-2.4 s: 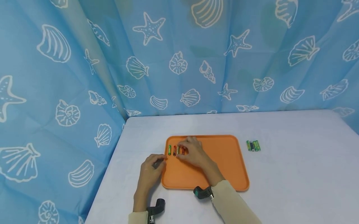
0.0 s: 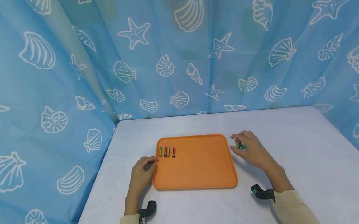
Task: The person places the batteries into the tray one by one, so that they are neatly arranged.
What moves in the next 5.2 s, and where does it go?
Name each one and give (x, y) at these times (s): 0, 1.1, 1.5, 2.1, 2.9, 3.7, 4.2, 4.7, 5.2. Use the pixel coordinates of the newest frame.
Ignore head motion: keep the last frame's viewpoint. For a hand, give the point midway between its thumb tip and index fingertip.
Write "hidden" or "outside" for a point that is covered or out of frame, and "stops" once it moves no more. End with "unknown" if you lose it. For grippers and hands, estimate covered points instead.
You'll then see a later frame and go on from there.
green battery: (244, 145) (244, 145) (245, 143) (244, 141) (216, 141) (198, 144) (184, 145) (169, 150) (170, 152)
right hand: (232, 142) (246, 143) (246, 143) (245, 141) (218, 141) (200, 144) (186, 145) (172, 149) (173, 150)

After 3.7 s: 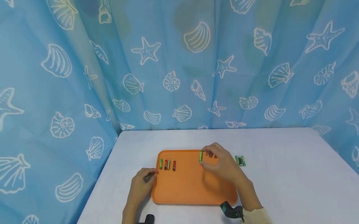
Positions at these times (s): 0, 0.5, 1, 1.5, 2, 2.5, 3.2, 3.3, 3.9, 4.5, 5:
green battery: (201, 156) (187, 157) (170, 161) (171, 163) stops
right hand: (202, 156) (188, 156) (174, 160) (174, 162) (174, 162) (179, 159) (203, 158) (209, 160) (238, 160) (243, 158) (243, 159)

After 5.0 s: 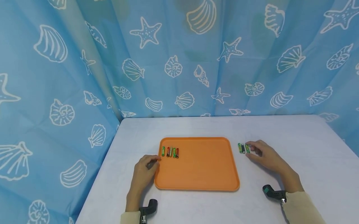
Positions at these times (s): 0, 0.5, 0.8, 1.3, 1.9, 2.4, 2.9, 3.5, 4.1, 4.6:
green battery: (247, 149) (248, 149) (248, 146) (231, 140) (205, 143) (192, 148) (183, 149) (181, 152) stops
right hand: (246, 148) (248, 149) (246, 146) (230, 141) (206, 144) (193, 148) (185, 150) (183, 152) (187, 150) (203, 147)

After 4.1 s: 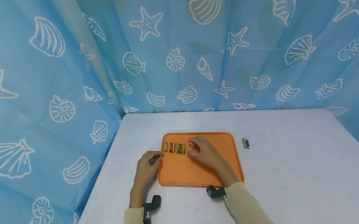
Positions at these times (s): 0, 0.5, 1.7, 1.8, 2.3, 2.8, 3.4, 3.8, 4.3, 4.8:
black battery: (247, 144) (247, 144) (247, 144) (247, 144) (248, 143) (250, 141) (244, 140) (235, 142) (229, 143) (222, 144)
right hand: (190, 146) (207, 143) (245, 141) (246, 141) (247, 142) (249, 141) (243, 140) (235, 142) (229, 143) (223, 145)

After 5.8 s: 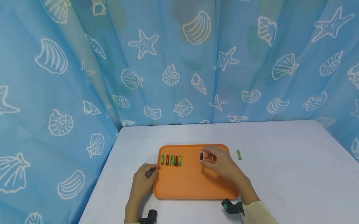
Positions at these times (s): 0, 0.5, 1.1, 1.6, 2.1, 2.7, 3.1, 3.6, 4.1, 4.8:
black battery: (201, 156) (192, 158) (186, 161) stops
right hand: (202, 155) (193, 158) (187, 161) (185, 162) (194, 156) (232, 152) (241, 152) (241, 154) (241, 154) (238, 154)

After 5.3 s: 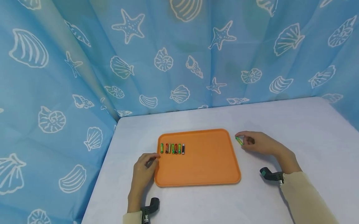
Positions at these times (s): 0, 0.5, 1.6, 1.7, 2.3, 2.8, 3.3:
green battery: (240, 141) (239, 140) (215, 139) (213, 140) (192, 143) (188, 147) (187, 148)
right hand: (240, 141) (239, 142) (215, 140) (213, 141) (193, 143) (190, 148) (189, 149)

